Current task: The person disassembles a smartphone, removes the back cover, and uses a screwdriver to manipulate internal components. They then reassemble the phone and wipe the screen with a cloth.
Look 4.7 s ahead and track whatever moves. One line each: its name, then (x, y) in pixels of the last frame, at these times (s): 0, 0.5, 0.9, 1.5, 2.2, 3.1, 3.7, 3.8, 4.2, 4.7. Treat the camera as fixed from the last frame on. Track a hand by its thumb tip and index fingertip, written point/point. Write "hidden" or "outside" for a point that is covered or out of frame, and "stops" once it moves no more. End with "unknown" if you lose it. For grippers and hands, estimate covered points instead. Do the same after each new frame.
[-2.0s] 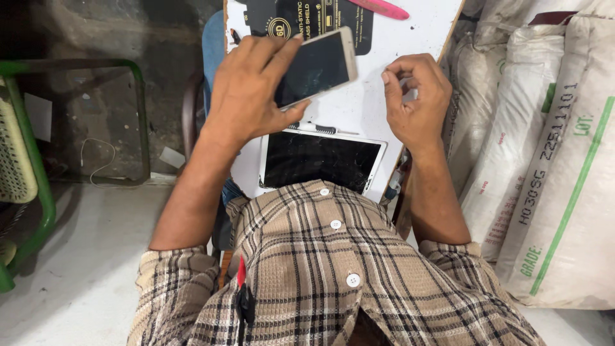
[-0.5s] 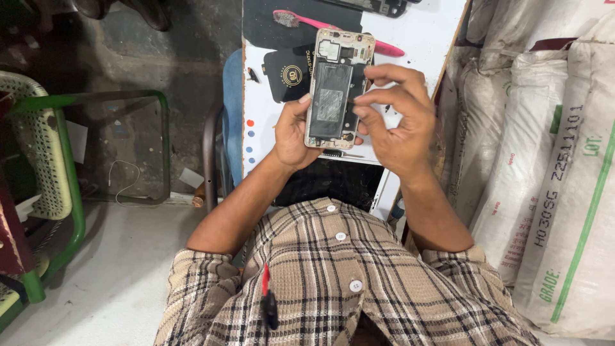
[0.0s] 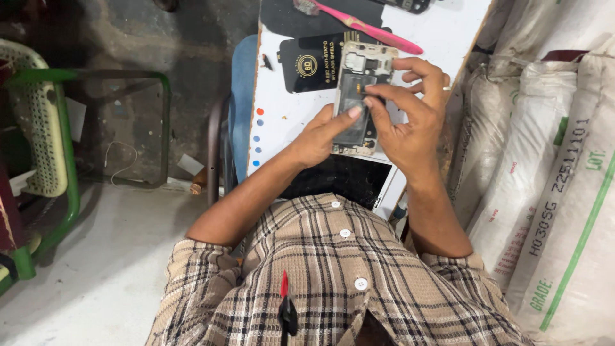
gold smartphone: (362, 98) (250, 70) (232, 77) (289, 78) (261, 56) (289, 81) (277, 62) (276, 61) (276, 57) (338, 43)
black screen protector sheet with gold print: (325, 61) (325, 61) (325, 61) (325, 61) (325, 61) (327, 63) (325, 65) (325, 65) (328, 70) (409, 34)
small black and white screwdriver: (342, 141) (342, 141) (342, 141) (339, 135) (401, 84) (339, 140) stops
left hand: (353, 109)/(371, 115) (253, 75)/(270, 59) (227, 71)/(244, 63) (291, 90)/(300, 77) (267, 65)/(266, 46) (275, 102)/(293, 57) (248, 64)/(292, 53) (248, 63)/(290, 50) (275, 69)/(277, 25) (347, 53)/(318, 17)
right hand: (364, 102)/(371, 86) (441, 101)/(448, 95) (388, 148)/(404, 132) (346, 153)/(350, 132) (402, 102)/(405, 83) (353, 93)/(356, 32) (354, 96)/(372, 41) (355, 96)/(373, 43) (353, 98)/(386, 49) (417, 64)/(432, 42)

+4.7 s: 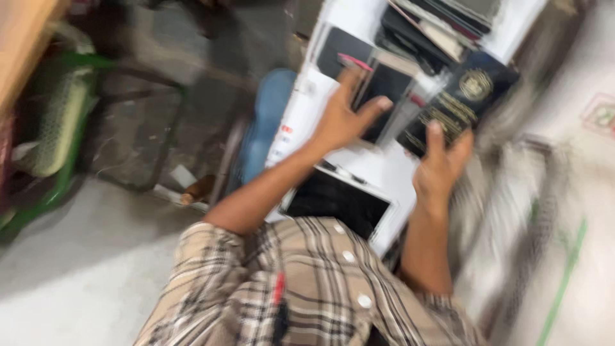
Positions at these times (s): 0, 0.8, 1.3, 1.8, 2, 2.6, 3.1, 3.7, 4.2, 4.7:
gold smartphone: (382, 98) (382, 110) (373, 107) (379, 101) (385, 100) (378, 94) (372, 100) stops
black screen protector sheet with gold print: (456, 104) (436, 136) (422, 128) (429, 113) (435, 113) (432, 102) (427, 117) (444, 115) (447, 118) (422, 126)
left hand: (387, 107)/(372, 75) (385, 94)/(390, 98) (354, 82)/(396, 90) (360, 77)/(398, 80) (366, 74)/(401, 75) (349, 72)/(397, 68) (346, 79)/(391, 74) (346, 75)/(392, 76) (345, 78)/(391, 72) (343, 84)/(390, 71)
right hand: (440, 131)/(454, 118) (396, 137)/(423, 120) (383, 133)/(395, 119) (389, 122)/(399, 118) (390, 116)/(407, 109) (400, 110)/(406, 109) (395, 124)/(402, 124) (399, 128)/(406, 129) (397, 131)/(404, 129) (399, 121)/(403, 122)

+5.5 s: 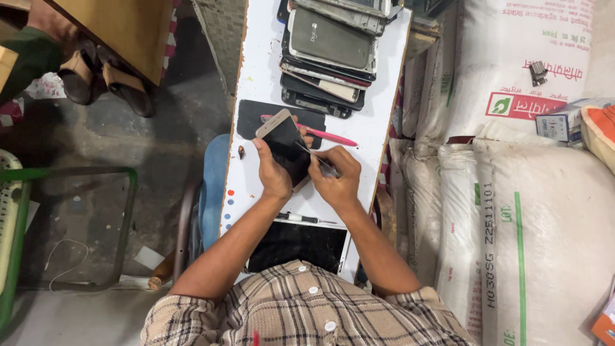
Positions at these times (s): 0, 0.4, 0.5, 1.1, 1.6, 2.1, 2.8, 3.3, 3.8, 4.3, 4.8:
black screen protector sheet with gold print: (319, 159) (327, 168) (326, 167) (330, 151) (356, 125) (318, 107) (320, 119) (318, 118) (313, 157) (330, 174) (328, 174)
left hand: (252, 141)/(291, 121) (253, 139)/(293, 119) (254, 138)/(294, 119) (255, 137)/(295, 120) (253, 134)/(296, 116) (263, 134)/(299, 122) (268, 136)/(303, 126) (268, 136)/(307, 129) (263, 135)/(297, 116) (258, 131)/(290, 107) (258, 132)/(290, 110)
right hand: (314, 159)/(317, 156) (316, 164)/(320, 163) (315, 162)/(320, 161) (314, 161)/(319, 159) (306, 153)/(310, 144) (276, 137)/(278, 131) (278, 143)/(283, 133) (280, 143)/(284, 134) (285, 162)/(287, 157) (297, 177)/(301, 172) (294, 174)/(297, 169)

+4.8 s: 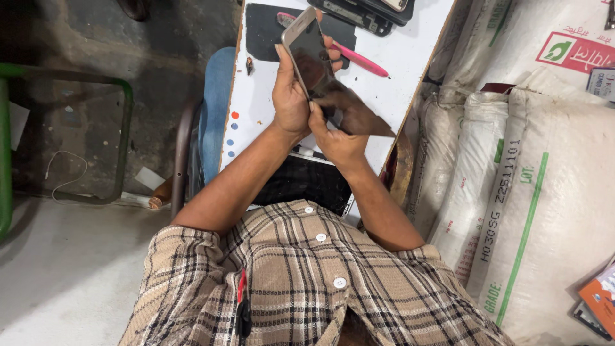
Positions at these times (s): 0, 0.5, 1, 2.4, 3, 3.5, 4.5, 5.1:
gold smartphone: (310, 61) (309, 62) (299, 67) (302, 63) (301, 53) (308, 60) (312, 68) (307, 52)
black screen protector sheet with gold print: (354, 111) (385, 64) (366, 15) outside (351, 33) (350, 61) (361, 85) (362, 31)
left hand: (274, 47)/(317, 21) (274, 47)/(321, 30) (278, 46)/(326, 33) (289, 51)/(325, 34) (291, 52)/(315, 23) stops
right hand: (312, 106)/(317, 100) (324, 94)/(330, 77) (305, 51)/(307, 45) (305, 46)/(308, 39) (308, 64)/(315, 45) (316, 85)/(323, 64) (324, 103)/(336, 78) (311, 62)/(318, 44)

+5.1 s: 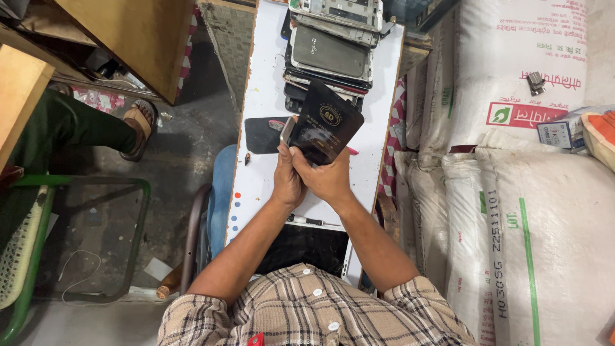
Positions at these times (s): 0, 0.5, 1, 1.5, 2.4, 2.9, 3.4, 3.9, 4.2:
gold smartphone: (290, 142) (296, 150) (300, 154) (297, 151) (297, 152) (293, 146) (301, 155) (298, 151) (292, 146)
black screen protector sheet with gold print: (326, 125) (329, 170) (341, 180) (334, 172) (328, 168) (326, 143) (342, 180) (336, 156) (326, 127)
right hand: (292, 150)/(296, 137) (309, 180)/(313, 175) (317, 192)/(322, 186) (307, 187)/(309, 176) (302, 181)/(306, 167) (298, 161)/(301, 151) (316, 194)/(324, 183) (307, 174)/(311, 162) (296, 152)/(299, 140)

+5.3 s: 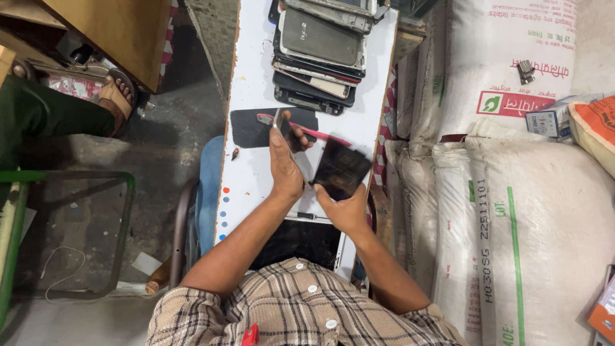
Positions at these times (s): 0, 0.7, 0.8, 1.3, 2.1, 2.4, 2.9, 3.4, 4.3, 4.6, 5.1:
gold smartphone: (292, 146) (287, 149) (288, 150) (296, 155) (311, 191) (310, 184) (293, 159) (299, 165) (297, 164) (299, 166) (299, 172)
black screen protector sheet with gold print: (341, 168) (368, 160) (370, 162) (380, 159) (378, 198) (392, 167) (366, 158) (373, 137) (334, 112) (307, 133) (283, 147)
left hand: (273, 137)/(290, 113) (256, 137)/(285, 112) (255, 138)/(286, 113) (266, 138)/(302, 114) (321, 163)/(334, 169) (278, 144)/(325, 175) (298, 145)/(296, 138) (296, 155)/(298, 151) (301, 159)/(300, 156) (301, 161)/(298, 154) (300, 163)/(298, 160)
right hand: (316, 186)/(320, 178) (326, 177)/(331, 173) (330, 176)/(334, 171) (338, 170)/(337, 164) (338, 181)/(342, 173) (345, 175)/(349, 166) (325, 178)/(331, 170) (333, 155)/(337, 153) (300, 134)/(303, 131) (296, 134)/(301, 127) (301, 144)/(298, 134)

